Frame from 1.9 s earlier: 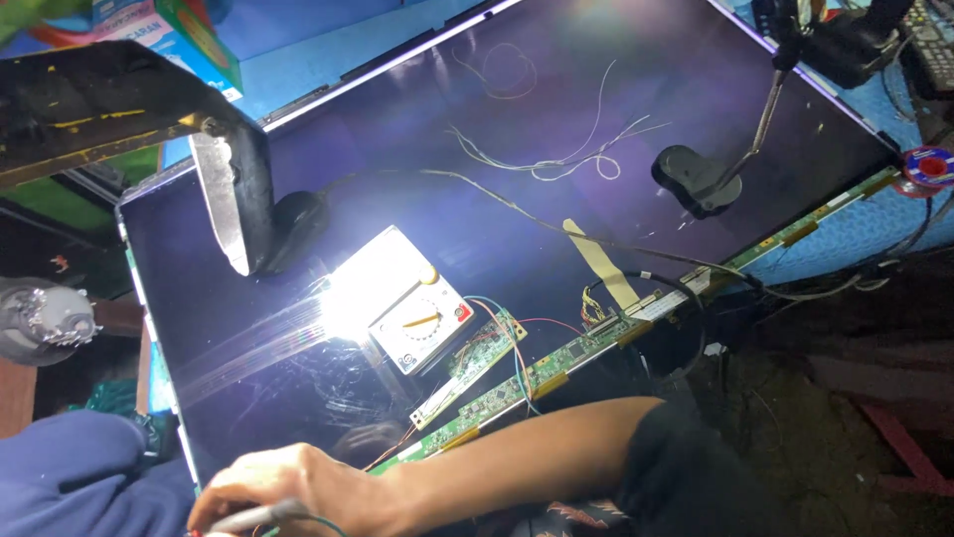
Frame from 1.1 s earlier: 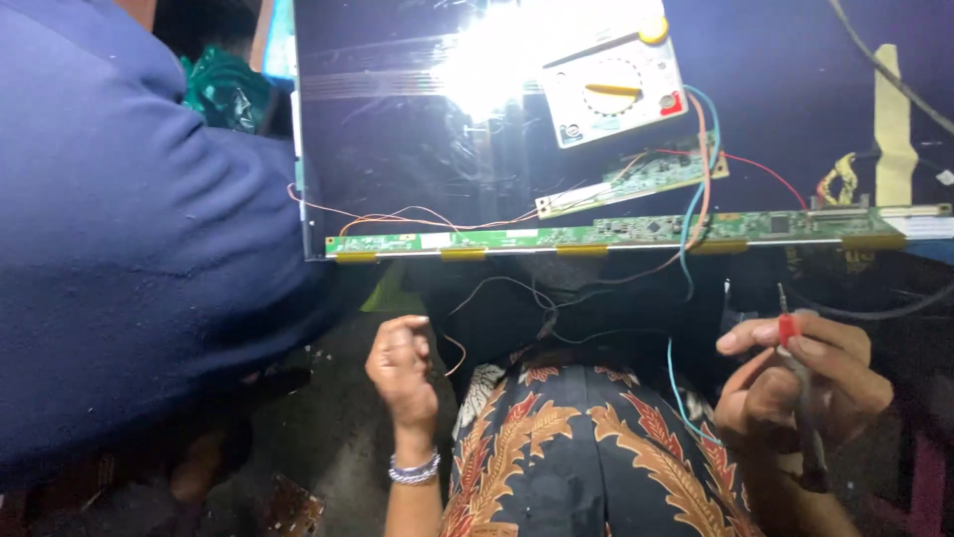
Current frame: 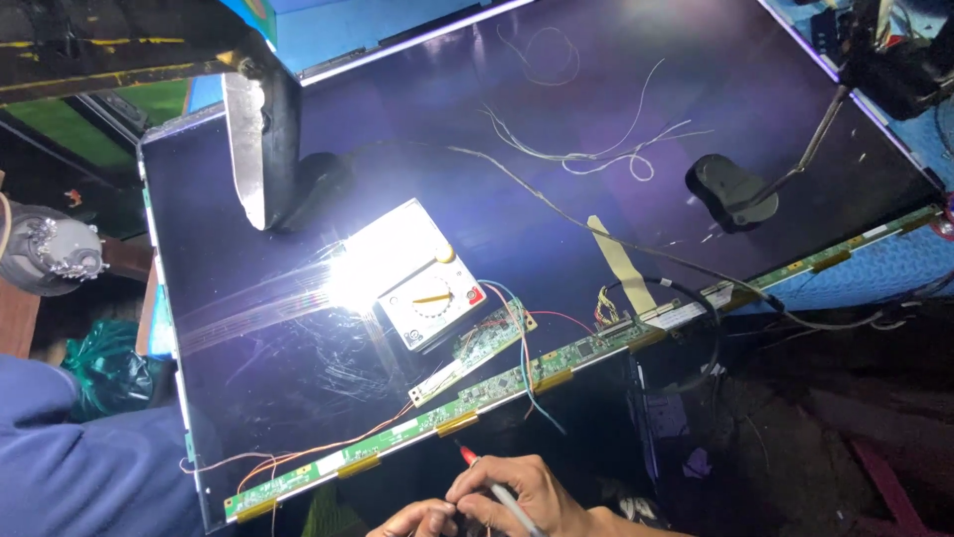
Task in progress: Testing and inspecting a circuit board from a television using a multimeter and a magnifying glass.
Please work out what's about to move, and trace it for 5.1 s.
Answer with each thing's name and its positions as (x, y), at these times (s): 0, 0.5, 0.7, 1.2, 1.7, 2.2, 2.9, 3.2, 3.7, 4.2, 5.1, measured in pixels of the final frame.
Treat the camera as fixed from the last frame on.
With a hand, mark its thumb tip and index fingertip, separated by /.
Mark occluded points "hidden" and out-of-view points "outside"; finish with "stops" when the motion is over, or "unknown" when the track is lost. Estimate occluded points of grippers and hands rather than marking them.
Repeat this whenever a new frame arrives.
red-tipped multimeter probe: (499, 492) (525, 491) (512, 500) (448, 518) (448, 511) (462, 488) (476, 477) (454, 496) (473, 476) (485, 471) (487, 301)
grey multimeter probe with pink lead: outside outside outside outside outside outside outside (404, 533) (424, 524) (409, 520) (401, 504)
thin pink wire: (274, 485) (273, 526) (270, 535) (269, 529) (268, 484) (267, 517) (263, 513) (261, 524) (269, 505) (282, 508) (283, 501)
left hand: (440, 506)/(453, 510) (427, 491)/(445, 500) (402, 512)/(430, 498) (342, 521)/(403, 460) (349, 505)/(416, 456) (349, 495)/(422, 444) (349, 478)/(421, 467) (361, 483)/(425, 480) (368, 466)/(425, 496) (443, 479)/(440, 474) (443, 469)/(443, 472)
right hand: (460, 499)/(453, 496) (485, 492)/(480, 488) (474, 511)/(469, 498) (409, 536)/(396, 502) (410, 523)/(408, 515) (426, 490)/(423, 486) (431, 500)/(427, 458) (409, 500)/(400, 490) (427, 478)/(424, 471) (440, 480)/(443, 468) (451, 343)/(453, 279)

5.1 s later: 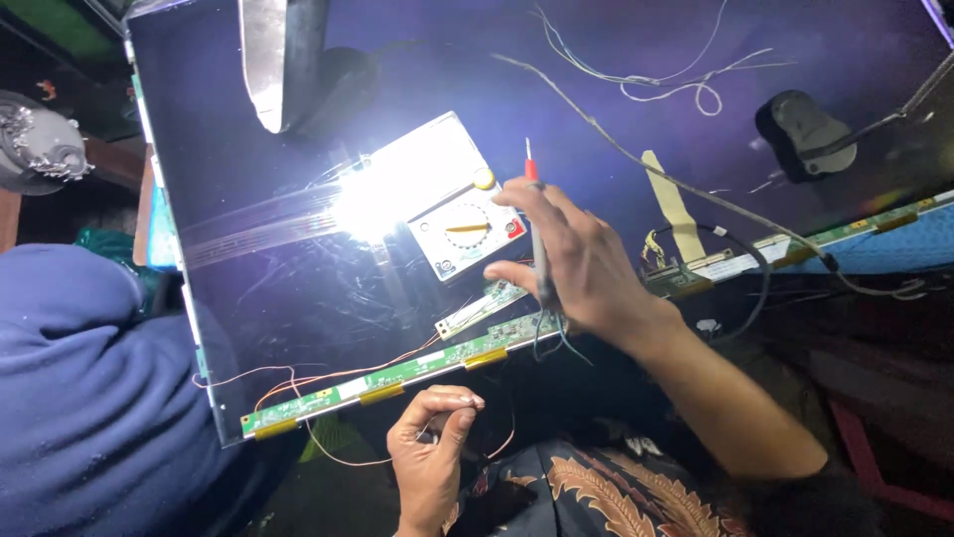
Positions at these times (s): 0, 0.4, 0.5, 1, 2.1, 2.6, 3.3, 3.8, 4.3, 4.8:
red-tipped multimeter probe: (538, 231) (526, 220) (552, 244) (546, 275) (479, 390) (457, 380) (458, 356) (453, 351) stops
grey multimeter probe with pink lead: (431, 434) (430, 433) (430, 431) (435, 435) hidden (444, 438) (453, 409) (451, 397) stops
analog multimeter with yellow dial: (447, 197) (435, 182) stops
small green circuit board: (492, 301) (492, 301) (492, 301) (503, 286) (521, 286) stops
thin pink wire: (309, 425) (309, 424) (307, 423) (315, 427) hidden (318, 417) (335, 402) (337, 392) stops
left hand: (474, 402)/(474, 405) (474, 402)/(474, 406) (474, 403)/(473, 404) (481, 400)/(480, 402) (511, 431)/(508, 433) (491, 416)/(490, 420) (493, 390)/(488, 392) (491, 380)/(486, 381) stops
right hand: (491, 275)/(503, 203) (483, 247)/(495, 201) (512, 255)/(517, 236) (524, 307)/(531, 268) (692, 308)/(723, 249) unknown

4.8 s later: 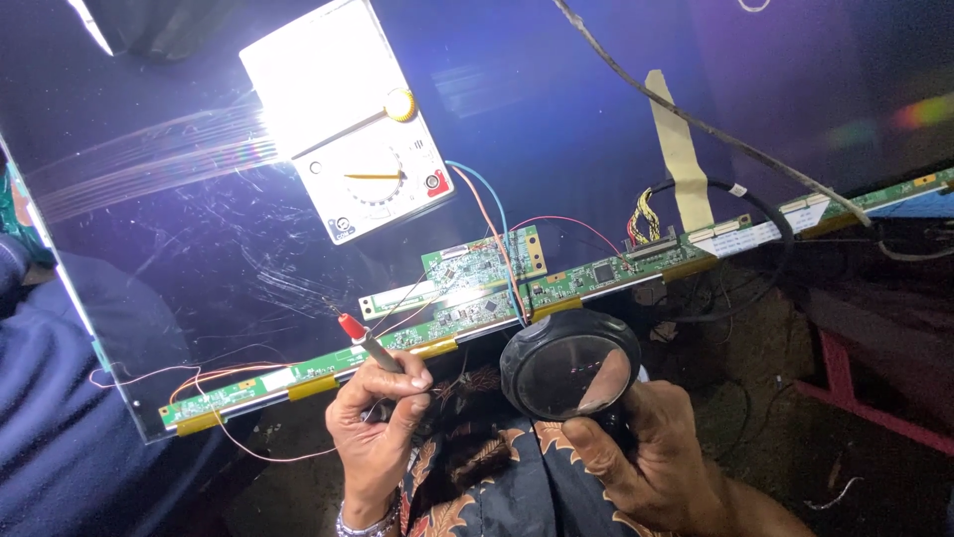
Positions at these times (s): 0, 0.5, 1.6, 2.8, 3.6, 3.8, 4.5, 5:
black magnifying glass: (571, 367) (572, 368) (578, 370) (557, 371) (544, 375) (550, 375) (539, 370) (519, 374)
right hand: (574, 424)/(557, 366) (575, 428)/(559, 383) (583, 431)/(568, 368) (566, 431)/(543, 381) (553, 433)/(534, 377) (559, 434)/(538, 381) (547, 420)/(533, 381) (532, 414)/(511, 379)

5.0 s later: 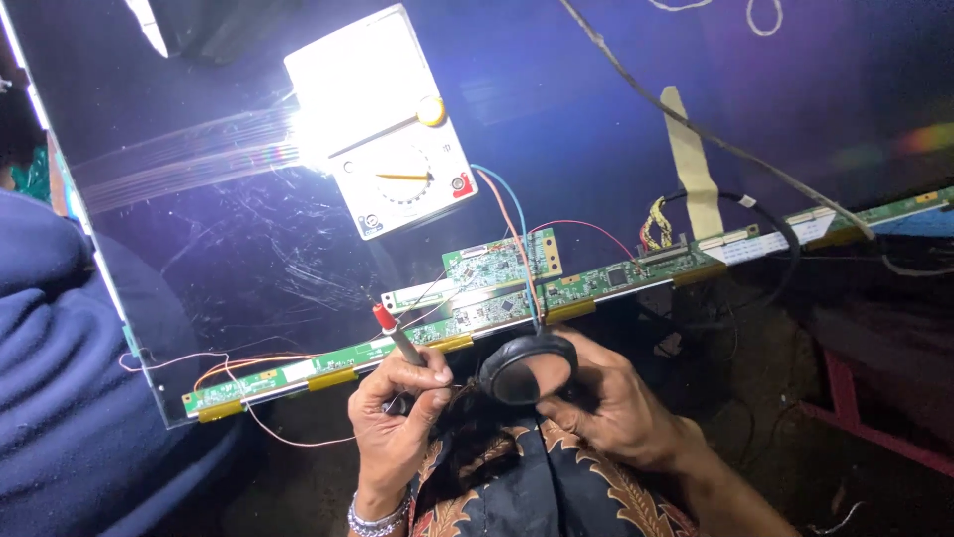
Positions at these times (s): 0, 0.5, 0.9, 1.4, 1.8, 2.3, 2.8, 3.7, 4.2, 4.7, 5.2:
grey multimeter probe with pink lead: (400, 404) (401, 410) (401, 410) (394, 401) (393, 393) stops
black magnifying glass: (528, 370) (660, 317) (650, 346) (539, 347) (535, 337) (542, 337) (533, 335) (514, 339) (522, 341) (516, 342) (504, 343)
thin pink wire: (249, 409) (254, 413) (254, 415) (243, 404) (242, 385) stops
right hand: (540, 407)/(520, 375) (652, 363)/(642, 353) (624, 380)/(603, 371) (548, 400)/(544, 395) (538, 385)/(528, 394) (551, 382)/(527, 359) (541, 379)/(518, 356) (525, 381)/(497, 350) (530, 385)/(507, 364) (524, 381)/(497, 356) (512, 384)/(488, 356)

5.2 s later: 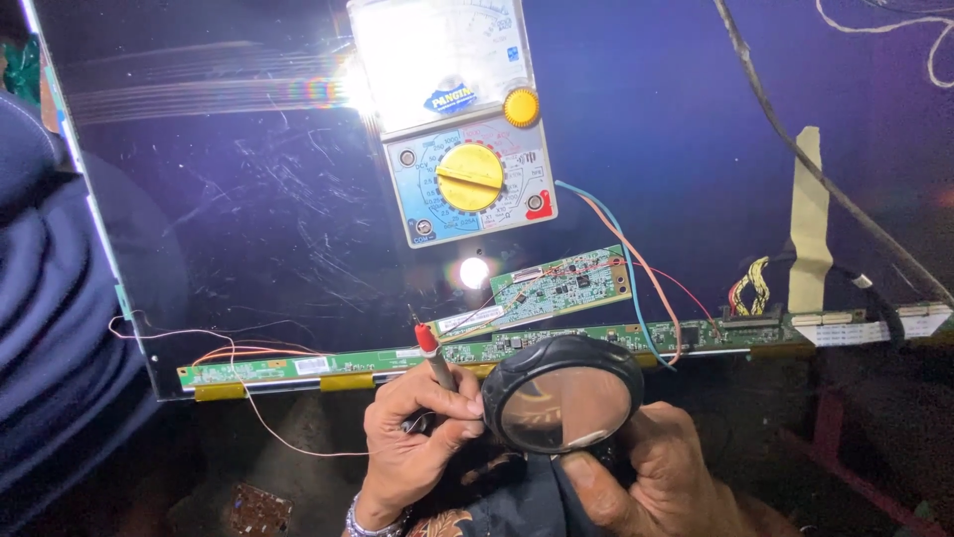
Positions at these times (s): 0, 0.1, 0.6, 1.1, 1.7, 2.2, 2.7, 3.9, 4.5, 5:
black magnifying glass: (562, 397) (560, 397) (555, 398) (553, 397) (545, 408) (546, 418) (551, 420) (541, 412) (564, 410) (564, 409)
right hand: (569, 454)/(537, 405) (566, 454)/(532, 409) (564, 455)/(529, 408) (562, 457)/(532, 414) (557, 471)/(516, 421) (559, 474)/(534, 407) (558, 478)/(518, 429) (556, 477)/(532, 458) (574, 475)/(531, 437) (572, 477)/(535, 426)

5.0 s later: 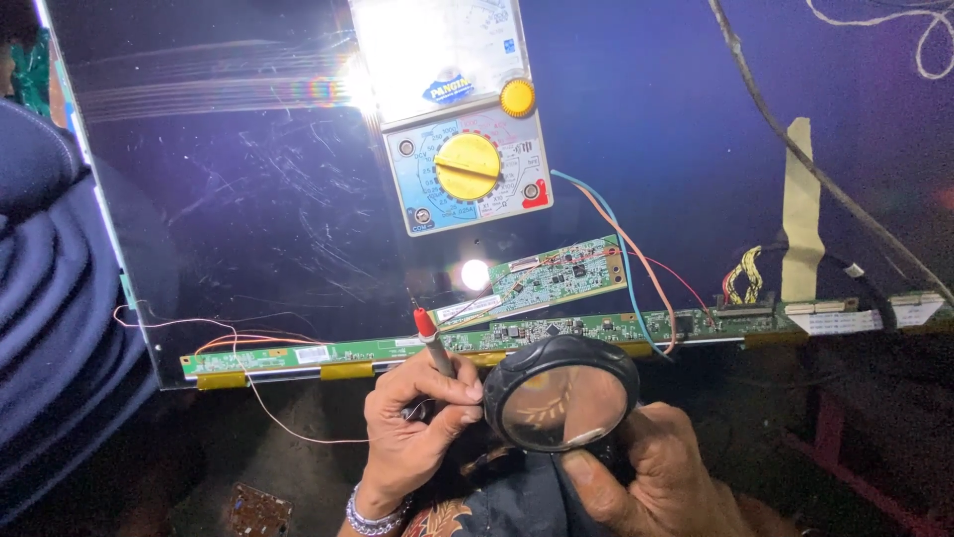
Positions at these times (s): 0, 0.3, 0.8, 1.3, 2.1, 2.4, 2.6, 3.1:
black magnifying glass: (562, 394) (560, 394) (577, 389) (582, 383) (593, 376) stops
right hand: (570, 459)/(533, 412) (570, 461)/(531, 412) (589, 455)/(564, 413) (584, 438)/(562, 421) (607, 445)/(606, 415) (609, 447)/(602, 397) (604, 445)/(600, 406) (604, 443)/(602, 418)

